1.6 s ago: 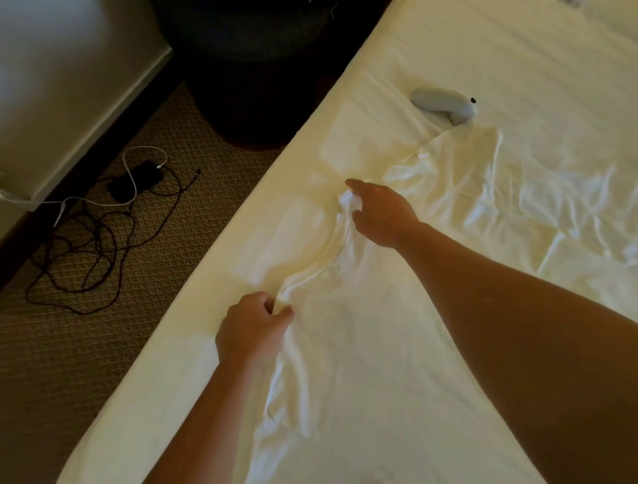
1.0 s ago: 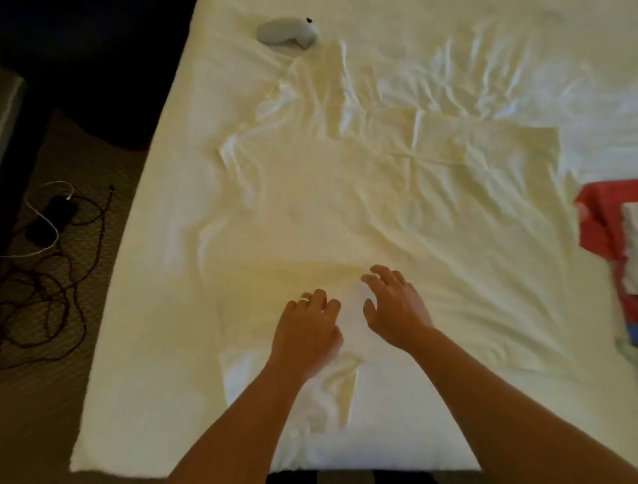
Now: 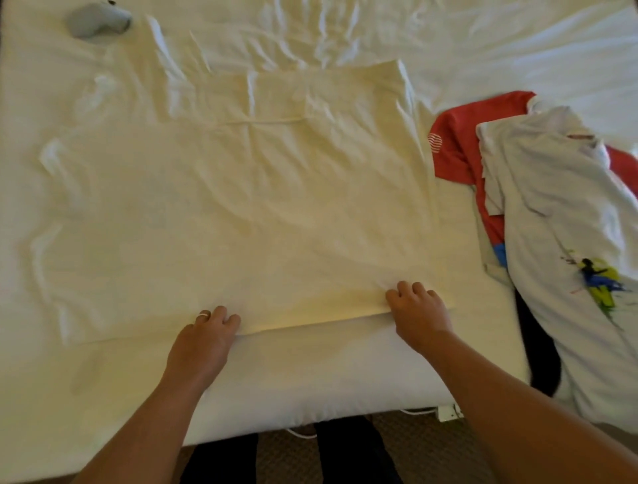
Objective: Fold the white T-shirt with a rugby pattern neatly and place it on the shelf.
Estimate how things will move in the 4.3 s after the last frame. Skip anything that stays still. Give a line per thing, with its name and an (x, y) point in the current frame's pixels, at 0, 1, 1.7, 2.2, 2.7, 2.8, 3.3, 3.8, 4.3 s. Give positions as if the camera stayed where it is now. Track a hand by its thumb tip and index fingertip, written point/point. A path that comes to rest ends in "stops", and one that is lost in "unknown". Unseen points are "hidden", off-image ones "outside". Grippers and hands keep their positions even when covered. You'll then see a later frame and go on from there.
white T-shirt with rugby player print: (249, 210) (240, 164) (240, 155) (248, 153) (253, 156) (250, 159) (239, 161) (230, 163) (240, 167)
left hand: (205, 359)/(222, 339) (207, 205)/(213, 210) (203, 177)/(212, 182) (295, 218)/(283, 190) (306, 230)/(287, 192) (307, 230)/(288, 191) (197, 276)/(182, 247) (106, 168)/(114, 164) (155, 193)/(145, 165)
right hand: (413, 333)/(402, 312) (405, 192)/(398, 190) (397, 165)/(391, 161) (338, 196)/(343, 179) (389, 203)/(392, 177) (390, 203)/(391, 176) (277, 220)/(277, 192) (236, 225)/(241, 201) (238, 226)/(244, 201)

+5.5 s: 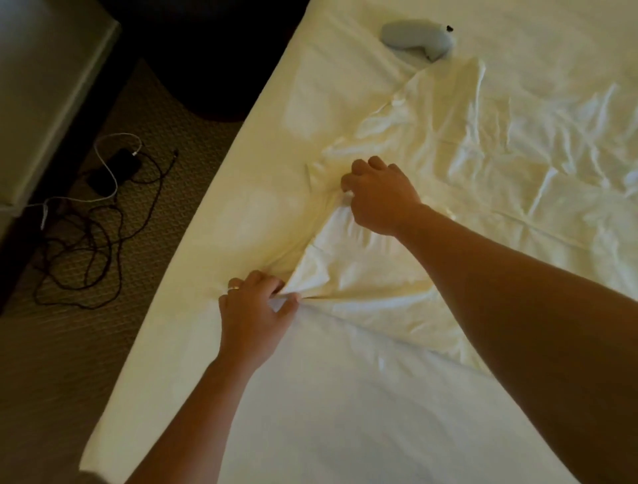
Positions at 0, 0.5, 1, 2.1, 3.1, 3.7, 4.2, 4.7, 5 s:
white T-shirt with rugby player print: (488, 254) (492, 246) (509, 253) (507, 264) (504, 281) (508, 281) (498, 269) (510, 308) (481, 371)
left hand: (297, 294)/(283, 295) (296, 277)/(282, 260) (351, 264)/(328, 221) (341, 272)/(324, 224) (300, 290)/(306, 284) (355, 317)/(355, 278) (377, 334)/(406, 301) (362, 365)/(400, 340) (334, 462)/(381, 428)
right hand: (361, 193)/(345, 181) (392, 177)/(387, 158) (435, 205)/(435, 199) (418, 242)/(419, 235) (428, 351)/(422, 346) (408, 316)/(422, 274) (595, 424)/(588, 382) outside/(615, 432) outside

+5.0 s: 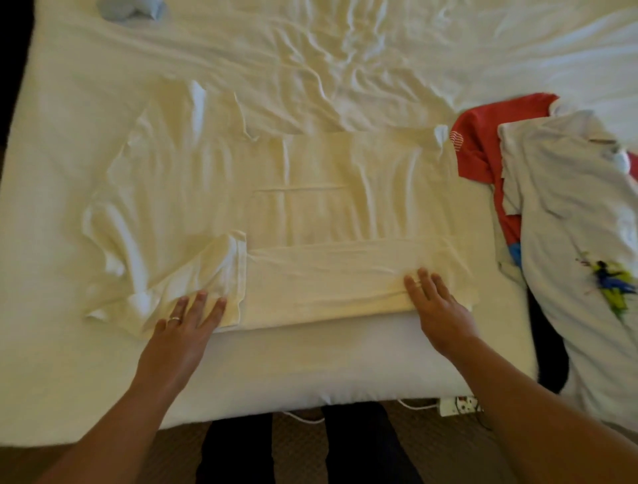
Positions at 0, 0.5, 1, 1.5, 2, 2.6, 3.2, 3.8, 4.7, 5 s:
white T-shirt with rugby player print: (279, 234) (275, 233) (281, 227) (287, 234) (281, 261) (288, 265) (286, 264) (284, 265) (259, 269) (230, 272)
left hand: (181, 347)/(215, 308) (253, 241)/(240, 241) (248, 155)/(258, 131) (235, 162)/(233, 162) (240, 255)/(233, 262) (277, 238)/(271, 235) (279, 206)/(273, 202) (324, 251)/(312, 218) (150, 278)/(130, 254) (87, 247)/(117, 264)
right hand: (435, 327)/(414, 290) (404, 230)/(405, 229) (403, 146)/(394, 127) (427, 166)/(424, 162) (450, 251)/(445, 247) (449, 220)/(447, 226) (458, 191)/(457, 197) (403, 230)/(416, 204) (213, 199)/(220, 190) (153, 261)/(154, 254)

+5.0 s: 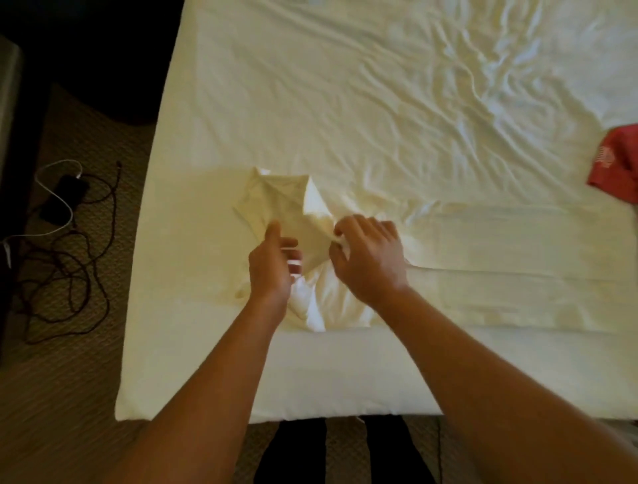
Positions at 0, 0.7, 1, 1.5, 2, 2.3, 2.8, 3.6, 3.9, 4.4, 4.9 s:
white T-shirt with rugby player print: (429, 264) (428, 263) (429, 264) (425, 264) (424, 263) (425, 263) (429, 265) (433, 268) (437, 268) (428, 265) (385, 266)
left hand: (273, 221)/(297, 243) (315, 291)/(307, 286) (295, 308)/(291, 314) (291, 233)/(284, 203) (293, 220)/(283, 201) (297, 223)/(282, 201) (297, 202)/(283, 214) (288, 193)/(284, 195) (319, 210)/(309, 185) (367, 249)/(348, 219) (555, 337)/(543, 311)
right hand: (340, 244)/(343, 237) (390, 283)/(398, 303) (387, 302)/(402, 314) (279, 329)/(301, 312) (299, 319)/(303, 319) (297, 322)/(301, 309) (356, 268)/(363, 272) (388, 212)/(399, 219) (387, 219)/(398, 198) (405, 242)/(404, 216) (584, 230)/(576, 229)

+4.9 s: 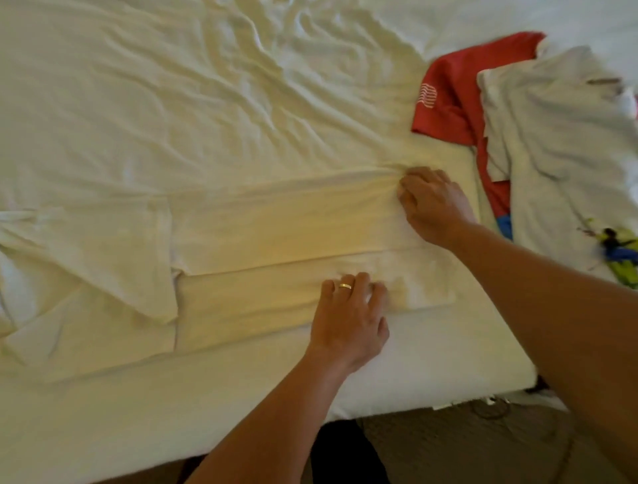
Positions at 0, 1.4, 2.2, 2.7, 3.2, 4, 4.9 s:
white T-shirt with rugby player print: (224, 269) (169, 272) (131, 277) (131, 277) (126, 276) (111, 278) (125, 277)
left hand: (379, 323)/(370, 293) (96, 356)/(73, 349) outside (47, 245)/(17, 212) (7, 308)/outside outside (55, 290)/(30, 259)
right hand: (403, 189)/(405, 188) (71, 205)/(81, 198) (29, 185)/(35, 198) (165, 239)/(178, 204) (145, 297)/(152, 255) (137, 298)/(147, 254) (148, 302)/(157, 257)

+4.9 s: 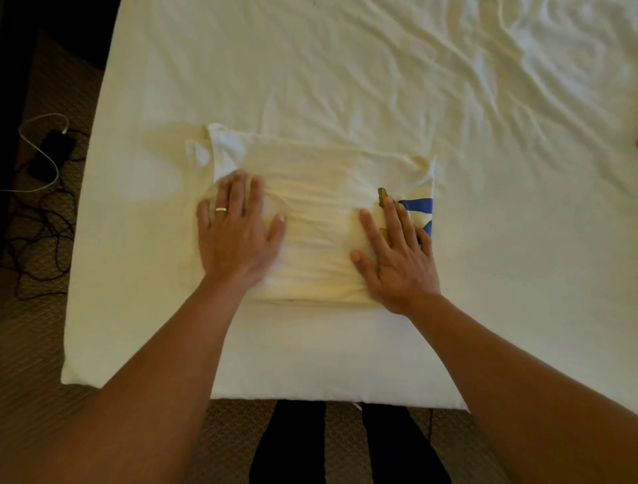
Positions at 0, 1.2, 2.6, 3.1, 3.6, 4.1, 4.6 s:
white T-shirt with rugby player print: (317, 222) (356, 97) (339, 267) (343, 270) (365, 264) hidden hidden
left hand: (277, 218)/(253, 185) (273, 144)/(259, 149) (336, 283)/(321, 237) (264, 249)/(239, 261) (251, 243)/(231, 243) unknown
right hand: (357, 251)/(367, 210) (471, 161)/(478, 151) (418, 309)/(436, 265) (431, 261)/(437, 262) (484, 226)/(474, 223) unknown

